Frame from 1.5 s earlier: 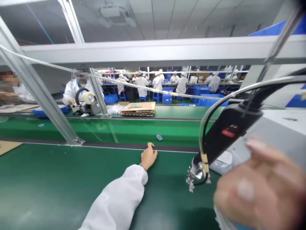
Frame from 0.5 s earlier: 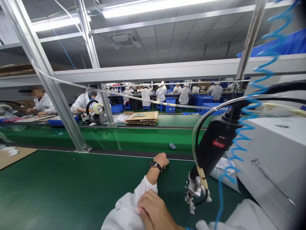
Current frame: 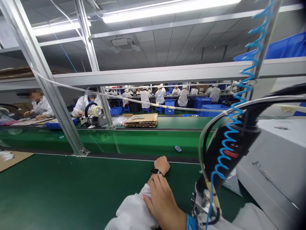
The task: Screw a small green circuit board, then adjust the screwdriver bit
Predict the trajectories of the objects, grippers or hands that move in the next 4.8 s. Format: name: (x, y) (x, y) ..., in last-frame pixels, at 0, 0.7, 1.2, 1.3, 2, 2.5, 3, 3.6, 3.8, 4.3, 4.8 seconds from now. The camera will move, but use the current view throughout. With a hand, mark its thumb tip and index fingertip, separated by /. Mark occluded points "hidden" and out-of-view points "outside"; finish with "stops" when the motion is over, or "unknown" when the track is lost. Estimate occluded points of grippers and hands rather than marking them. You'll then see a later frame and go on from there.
right hand: (146, 195)/(147, 184) (148, 203)/(147, 200) (146, 215)/(144, 211) (143, 219)/(142, 215) (145, 213)/(142, 214) (141, 218)/(145, 209) (143, 215)/(147, 210) (146, 211)/(145, 212) (143, 207)/(146, 208) (142, 206)/(147, 205) (145, 209)/(147, 212)

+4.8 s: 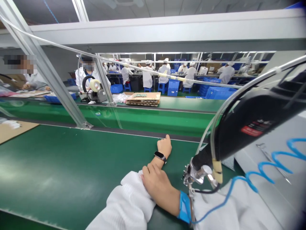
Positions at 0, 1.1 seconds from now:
right hand: (144, 174)/(145, 176) (154, 159)/(151, 165)

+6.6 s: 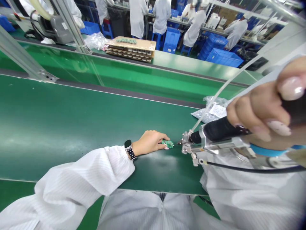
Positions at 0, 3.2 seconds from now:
black electric screwdriver: (253, 120) (281, 71)
small green circuit board: (168, 144) (173, 49)
left hand: (168, 148)/(168, 141) (134, 93)/(136, 91)
right hand: (300, 114)/(292, 97) outside/(213, 96)

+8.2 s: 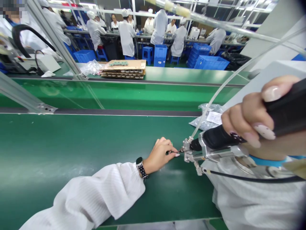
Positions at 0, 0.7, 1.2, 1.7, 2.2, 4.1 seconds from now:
black electric screwdriver: hidden (254, 121) (241, 127) (233, 126) (234, 121) (235, 126)
left hand: (178, 155)/(178, 155) (180, 156)/(177, 157) (178, 157)/(176, 156) (178, 157)/(176, 151) (167, 152)/(168, 147) (170, 154)/(170, 148)

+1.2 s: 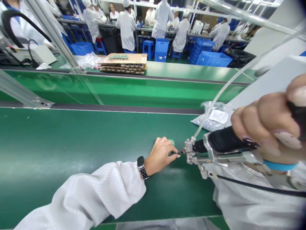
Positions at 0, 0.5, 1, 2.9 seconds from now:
black electric screwdriver: (265, 129) (256, 129) (256, 121) (255, 128)
left hand: (180, 156)/(177, 155) (179, 156)/(177, 149) (168, 150)/(169, 146) (171, 153)/(171, 146)

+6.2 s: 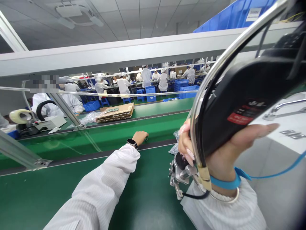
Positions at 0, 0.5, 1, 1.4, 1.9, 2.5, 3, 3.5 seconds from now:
black electric screwdriver: (232, 112) (230, 114) (230, 115) (230, 117) (223, 118) (221, 121) stops
small green circuit board: (146, 137) (158, 138) (158, 138) (158, 138) (158, 138) hidden hidden hidden
left hand: (148, 137)/(146, 139) (148, 135)/(153, 135) (150, 143)/(155, 140) (156, 148)/(155, 140) (155, 177)/(159, 155) (183, 213)/(183, 178) unknown
right hand: (265, 130)/(194, 145) (255, 125)/(185, 140) (251, 128)/(182, 136) (265, 124)/(189, 137) (237, 131)/(189, 130) (216, 184)/(230, 193) (215, 194)/(218, 208) (207, 197)/(212, 206)

